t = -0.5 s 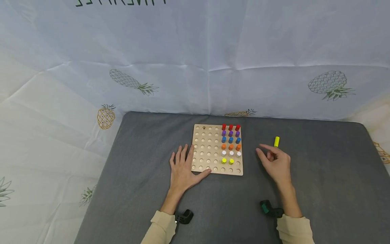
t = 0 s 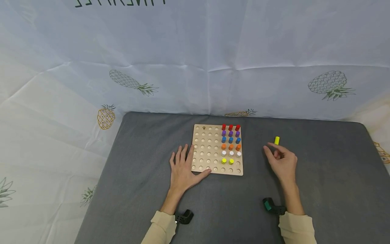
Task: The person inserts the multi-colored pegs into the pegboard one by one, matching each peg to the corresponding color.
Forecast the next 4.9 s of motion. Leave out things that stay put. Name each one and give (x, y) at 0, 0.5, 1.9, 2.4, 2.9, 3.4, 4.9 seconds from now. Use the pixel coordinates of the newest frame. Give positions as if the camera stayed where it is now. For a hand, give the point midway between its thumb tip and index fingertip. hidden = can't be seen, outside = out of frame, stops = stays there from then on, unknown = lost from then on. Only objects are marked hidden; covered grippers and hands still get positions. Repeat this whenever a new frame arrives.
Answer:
yellow cylindrical peg: (277, 141) (277, 141) (273, 143) (269, 143) (262, 144) (251, 149) (239, 163)
right hand: (268, 147) (274, 143) (273, 141) (269, 142) (263, 145) (253, 152) (239, 166)

